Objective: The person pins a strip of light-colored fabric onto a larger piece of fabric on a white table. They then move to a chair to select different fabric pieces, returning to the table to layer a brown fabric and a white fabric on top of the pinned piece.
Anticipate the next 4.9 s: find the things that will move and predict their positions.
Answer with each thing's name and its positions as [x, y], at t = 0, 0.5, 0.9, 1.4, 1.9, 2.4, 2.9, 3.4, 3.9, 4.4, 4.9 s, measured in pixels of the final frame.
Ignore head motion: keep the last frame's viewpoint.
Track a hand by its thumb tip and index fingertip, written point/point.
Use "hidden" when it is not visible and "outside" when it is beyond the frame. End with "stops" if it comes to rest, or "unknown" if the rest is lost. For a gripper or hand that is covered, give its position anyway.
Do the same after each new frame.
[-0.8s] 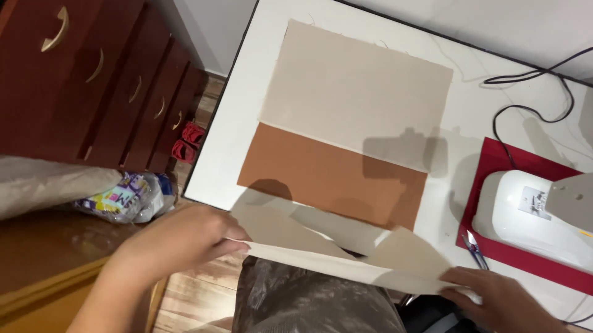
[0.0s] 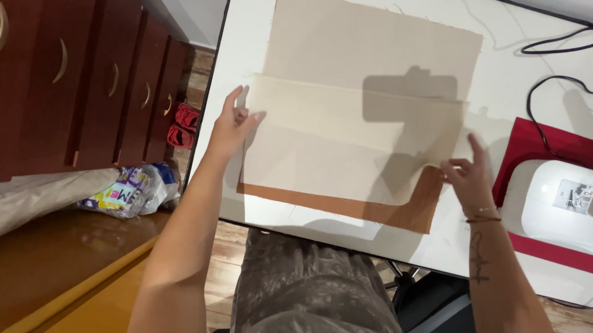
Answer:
cream rectangular fabric piece: [350, 139] [353, 143] [347, 158] stops
left hand: [259, 114]/[241, 87] [251, 158]/[236, 124] [246, 171]/[251, 151] [248, 172]/[249, 157] [252, 154]/[253, 142] [253, 139]/[255, 129] [255, 142]/[256, 128] [249, 155]/[252, 141] [249, 158]/[254, 145] [250, 158]/[251, 142] [266, 154]/[252, 131]
right hand: [443, 163]/[466, 137] [455, 174]/[454, 172] [432, 200]/[433, 195] [435, 195]/[439, 190] [434, 195]/[440, 188] [437, 188]/[442, 186] [437, 194]/[444, 187] [438, 194]/[446, 187] [439, 194]/[446, 188] [439, 196]/[444, 189] [438, 190]/[448, 180]

